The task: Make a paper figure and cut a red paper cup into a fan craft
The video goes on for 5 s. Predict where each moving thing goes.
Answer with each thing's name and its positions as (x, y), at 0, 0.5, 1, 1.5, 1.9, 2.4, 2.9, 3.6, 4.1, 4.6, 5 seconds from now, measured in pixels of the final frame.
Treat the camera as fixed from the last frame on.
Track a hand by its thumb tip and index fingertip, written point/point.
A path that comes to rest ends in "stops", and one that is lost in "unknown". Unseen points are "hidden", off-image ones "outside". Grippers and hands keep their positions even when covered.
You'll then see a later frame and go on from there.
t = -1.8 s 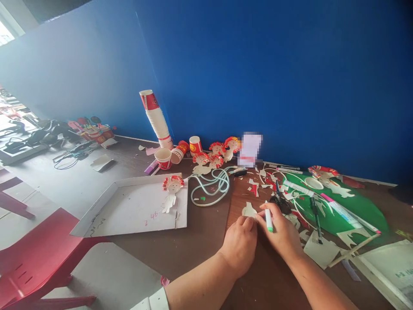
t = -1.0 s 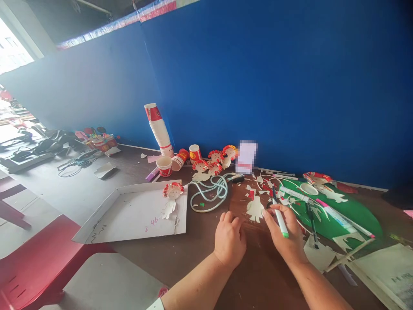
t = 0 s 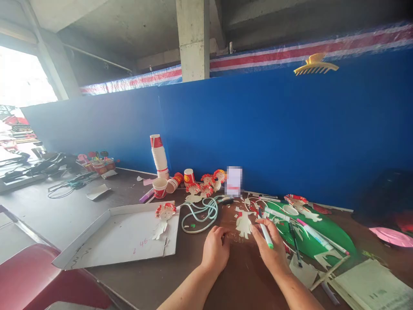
white paper figure cutout: (243, 224) (245, 222) (238, 215) (241, 219) (243, 222) (240, 225) (236, 223) stops
white marker with green end: (267, 235) (272, 234) (265, 228) (259, 232) (258, 233) (253, 235) (257, 233) (247, 241) (241, 240) stops
left hand: (226, 236)/(232, 233) (241, 222)/(237, 216) (236, 216)/(233, 216) (240, 221)/(237, 219) (241, 222)/(239, 219) (241, 221)/(236, 220) (238, 219)/(236, 218) stops
right hand: (253, 225)/(257, 222) (255, 223)/(257, 220) (255, 224)/(258, 221) (250, 229)/(254, 224) (249, 230)/(253, 225) (246, 232)/(249, 226) (255, 228)/(252, 219) (257, 245)/(245, 231) (255, 241)/(250, 227) (247, 235)/(243, 226) (246, 231)/(251, 224)

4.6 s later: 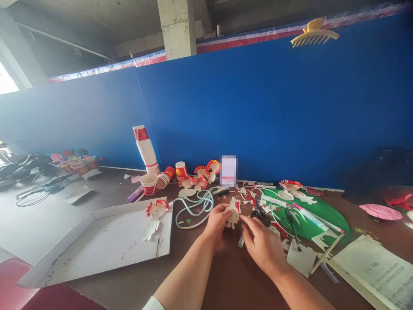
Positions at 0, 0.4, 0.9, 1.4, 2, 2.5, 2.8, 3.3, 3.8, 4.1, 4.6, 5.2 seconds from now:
left hand: (235, 209)/(233, 209) (235, 209)/(232, 206) (240, 214)/(236, 208) (241, 214)/(236, 208) (231, 208)/(228, 203) (225, 211)/(222, 201) (228, 214)/(225, 201) (231, 215)/(225, 198) (233, 216)/(231, 199) (232, 215)/(232, 201) (221, 200)/(224, 193) (176, 172)/(175, 171)
right hand: (245, 226)/(240, 216) (244, 221)/(249, 214) (246, 220)/(249, 211) (246, 220)/(247, 212) (254, 214)/(257, 207) (304, 204)/(306, 201) (267, 210)/(267, 205) (252, 219)/(248, 216) (250, 220)/(246, 217) (250, 220)/(247, 217) (247, 221)/(244, 217) (245, 220)/(241, 217)

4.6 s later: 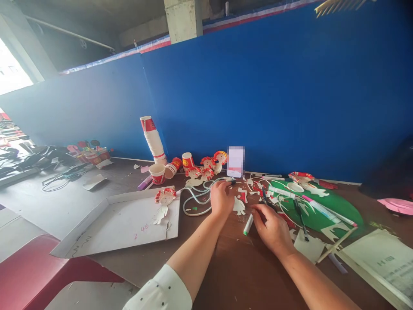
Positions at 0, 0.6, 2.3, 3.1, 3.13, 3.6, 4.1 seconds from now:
red paper cup with gold emblem: hidden hidden hidden (174, 159) (174, 159) (174, 156) (185, 143)
left hand: (228, 190)/(231, 183) (183, 163)/(182, 162) (177, 166)/(173, 164) (171, 162)/(171, 161) (171, 162)/(172, 161) (173, 157)/(171, 155) (181, 146)/(182, 149)

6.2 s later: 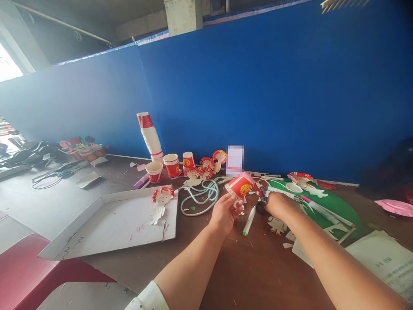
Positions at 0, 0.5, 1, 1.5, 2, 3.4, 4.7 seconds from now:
red paper cup with gold emblem: (240, 185) (245, 186) (220, 170) (228, 177) (235, 180) (244, 189) (227, 188)
black-handled scissors: (262, 203) (270, 196) (282, 186) (271, 193) (262, 199) (266, 200) (251, 212)
pink paper circle: (248, 178) (256, 180) (217, 160) (225, 165) (232, 168) (240, 179) (215, 187)
left hand: (237, 195)/(236, 192) (238, 194)/(239, 193) (224, 187)/(225, 187) (231, 191)/(233, 190) (237, 195)/(239, 195) (247, 204)/(249, 203) (235, 190)/(230, 183)

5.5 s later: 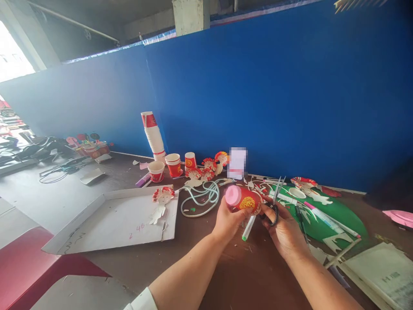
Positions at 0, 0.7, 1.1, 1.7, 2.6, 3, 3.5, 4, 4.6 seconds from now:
red paper cup with gold emblem: (245, 201) (252, 202) (249, 201) (257, 201) (249, 198) (247, 199) (241, 196) (241, 198) (231, 195)
black-handled scissors: (273, 205) (265, 220) (268, 219) (289, 203) (275, 210) (275, 208) (270, 206) (273, 206) (269, 208)
left hand: (252, 207)/(241, 193) (238, 198)/(236, 197) (228, 199)/(230, 201) (208, 297)/(219, 285) (253, 195)/(247, 190) (254, 197)/(250, 191) (249, 194)/(243, 189) (245, 191)/(244, 189) (230, 183)/(227, 183)
right hand: (263, 204)/(264, 196) (261, 218)/(257, 207) (263, 214)/(264, 202) (275, 200)/(276, 195) (262, 207)/(264, 197) (261, 210)/(263, 199) (256, 209)/(258, 197) (256, 207)/(260, 196) (254, 210)/(254, 202)

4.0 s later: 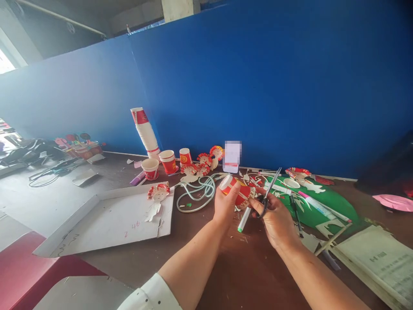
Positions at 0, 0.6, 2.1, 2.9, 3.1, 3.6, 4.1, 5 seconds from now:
red paper cup with gold emblem: (236, 190) (225, 188) (227, 187) (228, 185) stops
black-handled scissors: (267, 196) (263, 199) (246, 208) (248, 207) (251, 205) stops
left hand: (238, 183)/(238, 182) (224, 176)/(222, 176) (226, 181)/(223, 179) (231, 182)/(221, 178) (234, 184)/(225, 180) (233, 183)/(225, 180) (231, 180)/(223, 176) (233, 180)/(229, 177)
right hand: (250, 198)/(254, 188) (248, 202)/(248, 194) (236, 207)/(240, 210) (238, 206)/(243, 209) (241, 204)/(246, 206) stops

